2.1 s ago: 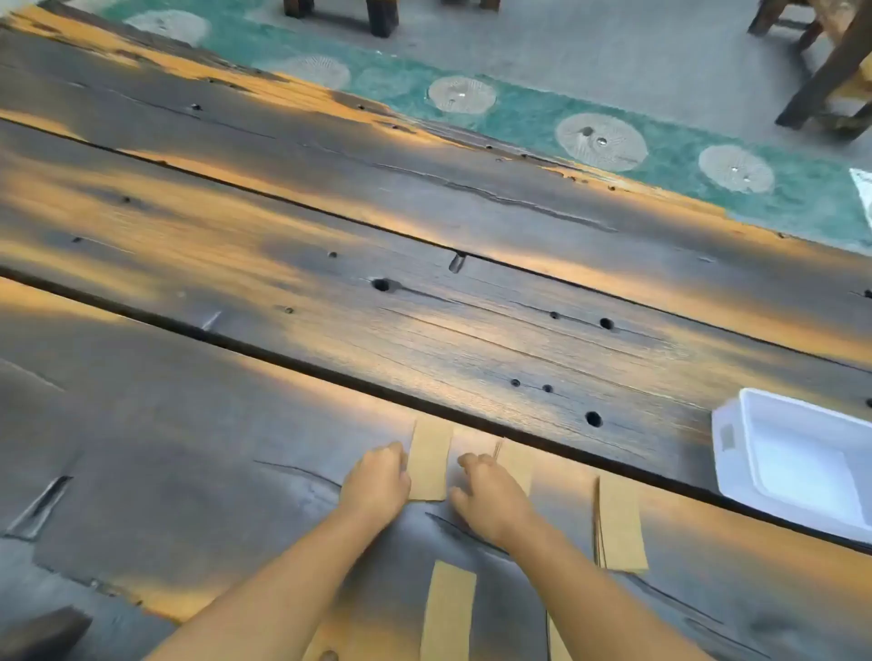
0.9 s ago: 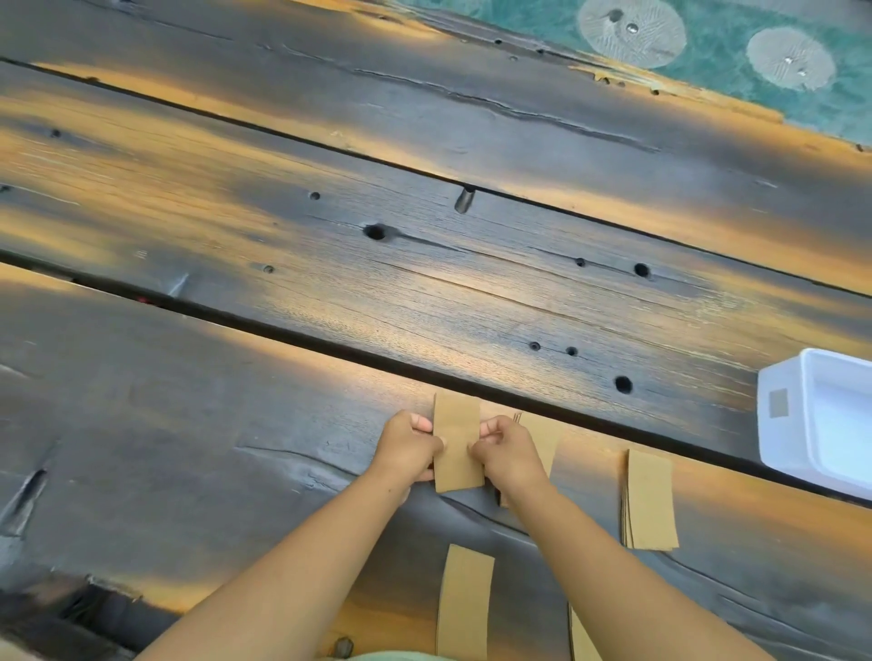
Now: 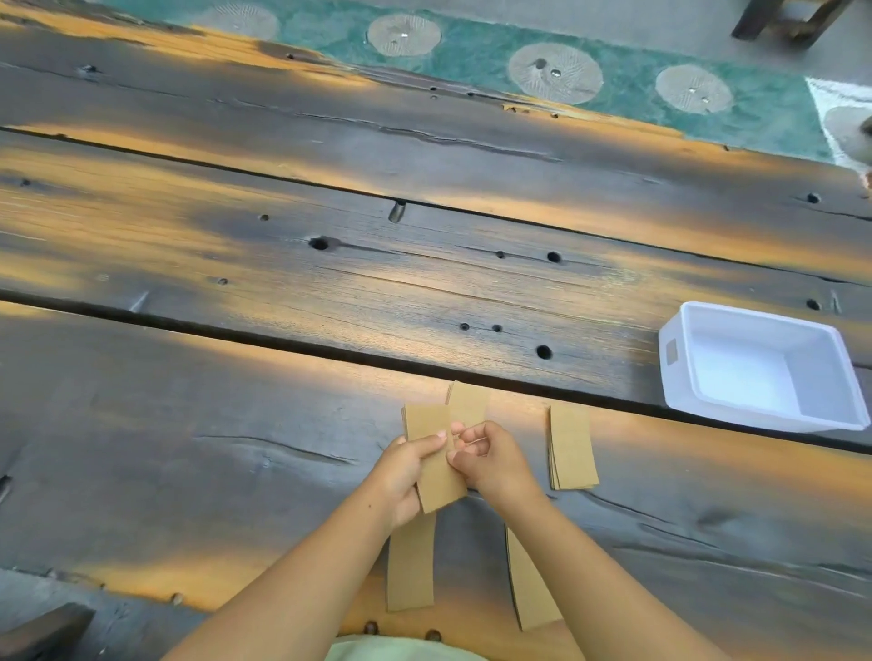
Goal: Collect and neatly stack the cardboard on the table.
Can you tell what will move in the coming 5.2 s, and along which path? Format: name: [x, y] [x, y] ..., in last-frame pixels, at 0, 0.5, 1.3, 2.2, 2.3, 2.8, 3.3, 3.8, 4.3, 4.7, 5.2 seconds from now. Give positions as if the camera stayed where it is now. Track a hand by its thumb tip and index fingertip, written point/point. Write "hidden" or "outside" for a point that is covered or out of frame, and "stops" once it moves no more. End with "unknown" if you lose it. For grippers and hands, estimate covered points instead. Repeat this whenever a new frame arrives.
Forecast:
brown cardboard stack: [435, 458] [412, 431] [419, 423] [485, 466] [490, 468] [521, 452] [544, 446] [528, 437] [510, 476] [443, 511] [351, 559]
brown cardboard stack: [572, 447] [572, 447] [572, 447] [572, 447] [572, 447] [568, 449] [565, 452] [570, 444] [529, 467] hidden hidden
left hand: [448, 439]/[461, 434] [428, 428]/[433, 420] [431, 428]/[439, 416] [515, 461]/[499, 446] [520, 464]/[503, 446] [539, 453]/[533, 439] [563, 445]/[553, 434] [540, 442]/[539, 426] [548, 457]/[531, 452] [469, 495]/[454, 488] [374, 560]/[373, 545]
right hand: [451, 454]/[460, 448] [487, 440]/[487, 433] [473, 418]/[475, 418] [503, 460]/[508, 449] [508, 460]/[516, 452] [585, 445]/[587, 439] [587, 450]/[588, 448] [595, 441]/[603, 443] [554, 467]/[553, 473] [460, 499]/[447, 511] [410, 540]/[421, 551]

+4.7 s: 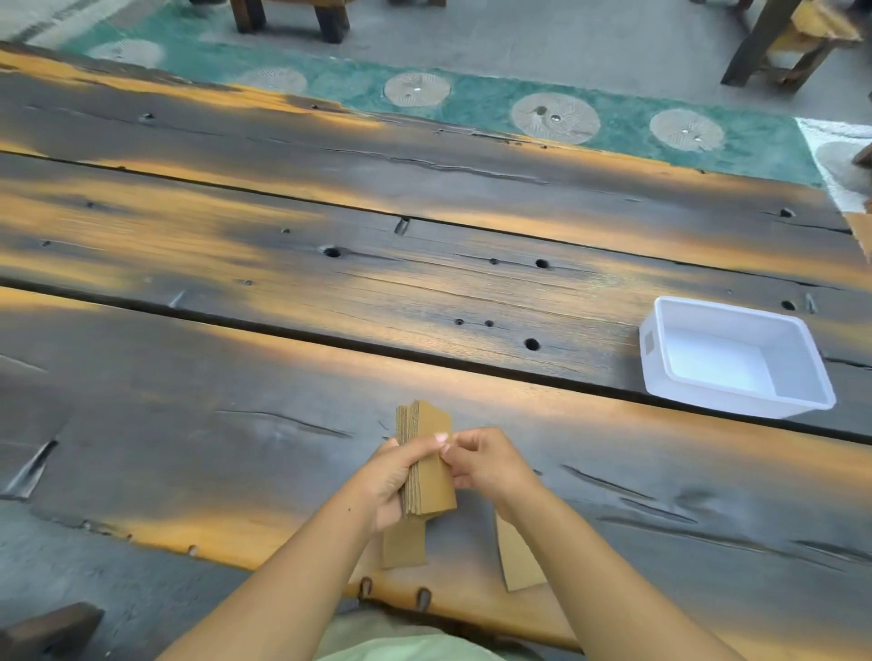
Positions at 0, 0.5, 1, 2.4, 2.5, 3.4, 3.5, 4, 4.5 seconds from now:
brown cardboard stack: [426, 459] [347, 508] [350, 514] [437, 493] [453, 499] [480, 536] [482, 541] [475, 524] [518, 495]
brown cardboard piece: [403, 542] [408, 520] [405, 522] hidden hidden hidden hidden hidden hidden
brown cardboard piece: [518, 555] [518, 555] [518, 555] [518, 555] [518, 555] [517, 537] [519, 539] [530, 510] [533, 486]
left hand: [449, 444]/[438, 444] [366, 508]/[366, 500] [363, 511]/[370, 506] [466, 483]/[465, 477] [487, 489]/[483, 485] [505, 509]/[503, 531] [506, 511]/[504, 535] [498, 496]/[496, 514] [546, 471]/[526, 467]
right hand: [441, 448]/[431, 460] [400, 497]/[410, 506] [411, 518]/[412, 525] [460, 494]/[469, 490] [475, 499]/[488, 499] [532, 539]/[540, 533] [536, 544]/[537, 541] [535, 510]/[534, 505] [537, 485]/[535, 485]

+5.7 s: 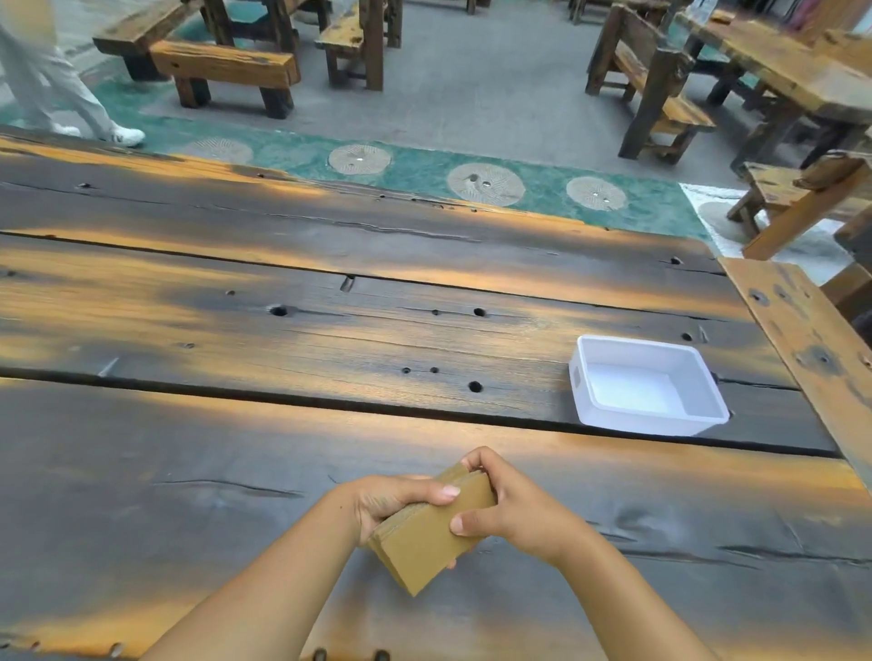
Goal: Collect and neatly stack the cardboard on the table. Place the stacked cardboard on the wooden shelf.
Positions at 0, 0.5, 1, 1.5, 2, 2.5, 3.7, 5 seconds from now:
brown cardboard stack: [431, 532] [516, 518] outside hidden hidden hidden hidden hidden
left hand: [470, 502]/[485, 511] [470, 450]/[493, 483] [726, 601]/[737, 616] outside unknown
right hand: [454, 528]/[457, 483] [525, 525]/[546, 494] outside unknown

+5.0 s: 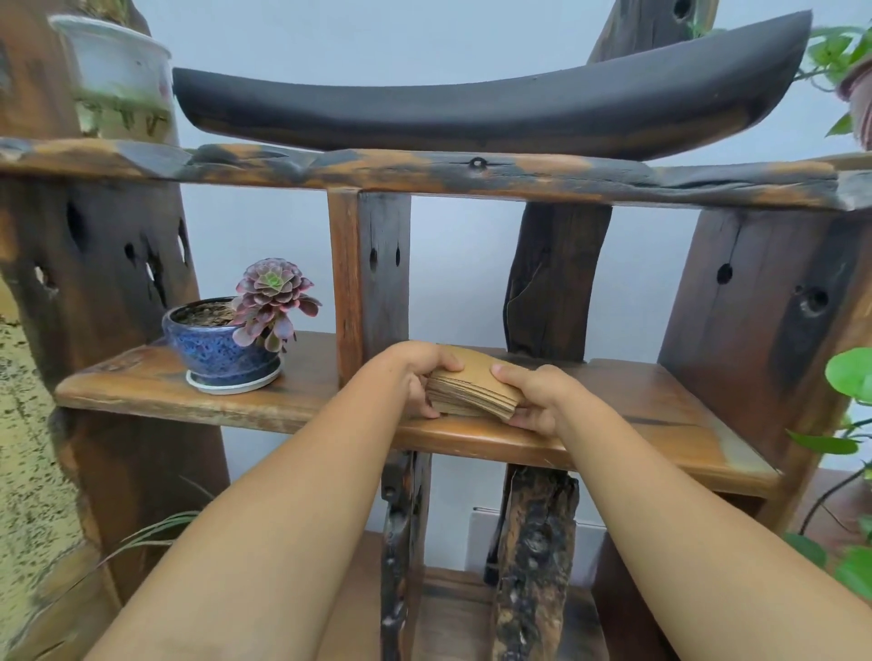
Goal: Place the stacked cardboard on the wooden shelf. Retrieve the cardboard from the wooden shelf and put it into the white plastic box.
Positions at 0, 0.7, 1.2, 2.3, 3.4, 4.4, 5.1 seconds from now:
brown cardboard stack: [474, 382] [353, 559] hidden hidden hidden hidden hidden
left hand: [464, 375]/[456, 375] [312, 571]/[281, 484] unknown
right hand: [485, 372]/[504, 378] [378, 552]/[388, 506] unknown

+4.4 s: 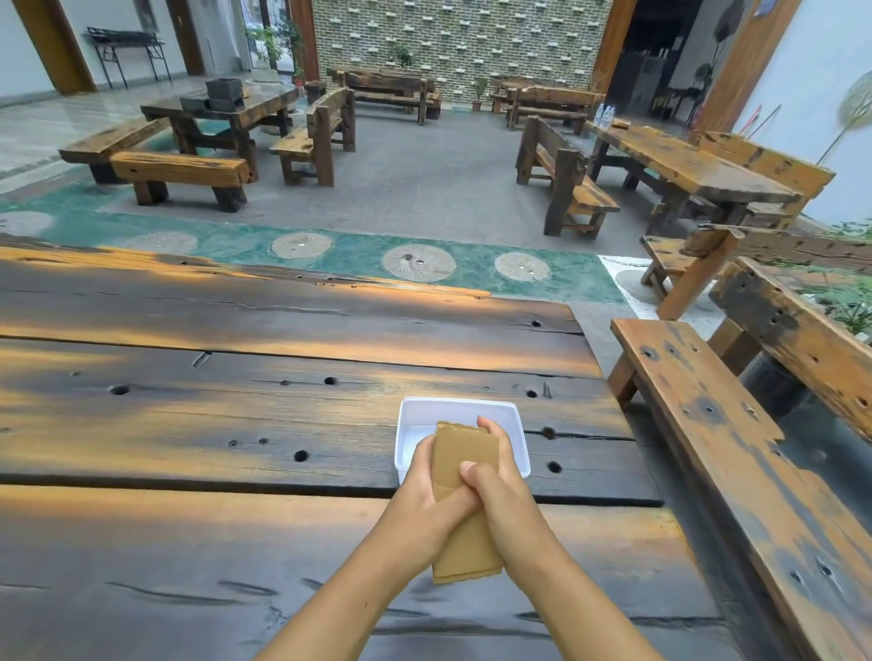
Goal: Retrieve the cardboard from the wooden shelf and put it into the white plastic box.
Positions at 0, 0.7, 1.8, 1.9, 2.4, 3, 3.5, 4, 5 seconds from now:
brown cardboard stack: [465, 502] [448, 504] [457, 479] [459, 482] [454, 476] [453, 468] [463, 486] [416, 498] [460, 429]
left hand: [490, 482]/[477, 441] [477, 508]/[457, 406] [437, 469]/[424, 431] [441, 475]/[423, 430] [439, 475]/[428, 440] [467, 465]/[457, 438] [483, 475]/[466, 453] [431, 504]/[439, 435] [437, 427]/[442, 429]
right hand: [463, 469]/[465, 416] [474, 499]/[479, 471] [474, 487]/[469, 458] [477, 491]/[470, 459] [472, 485]/[465, 456] [458, 442]/[464, 423] [464, 450]/[448, 446] [433, 481]/[438, 460] [474, 423]/[472, 423]

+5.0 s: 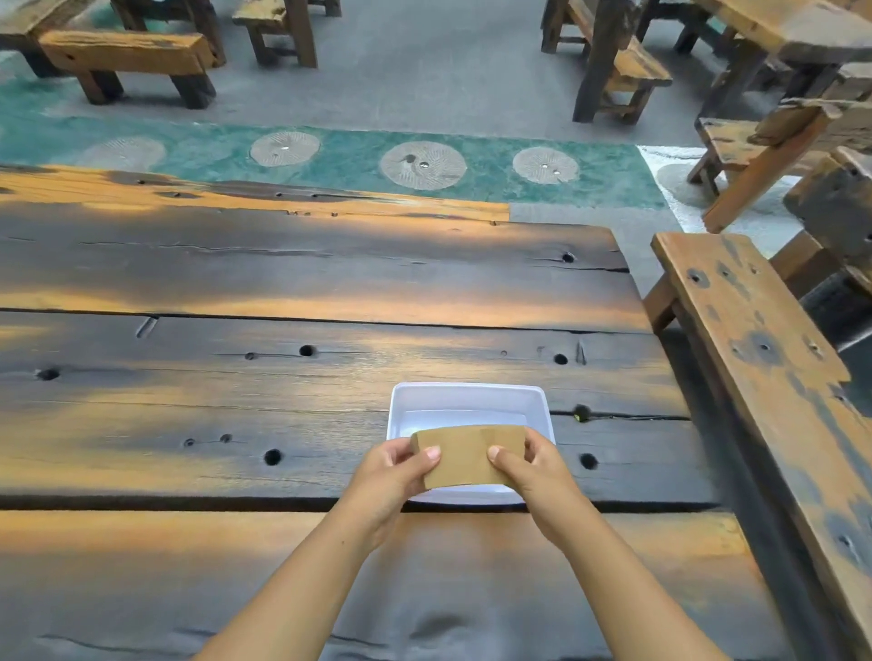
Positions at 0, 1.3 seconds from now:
brown cardboard stack: [469, 457] [468, 412]
left hand: [436, 454]/[445, 452] [438, 404]/[449, 418]
right hand: [489, 451]/[486, 444] [482, 407]/[480, 414]

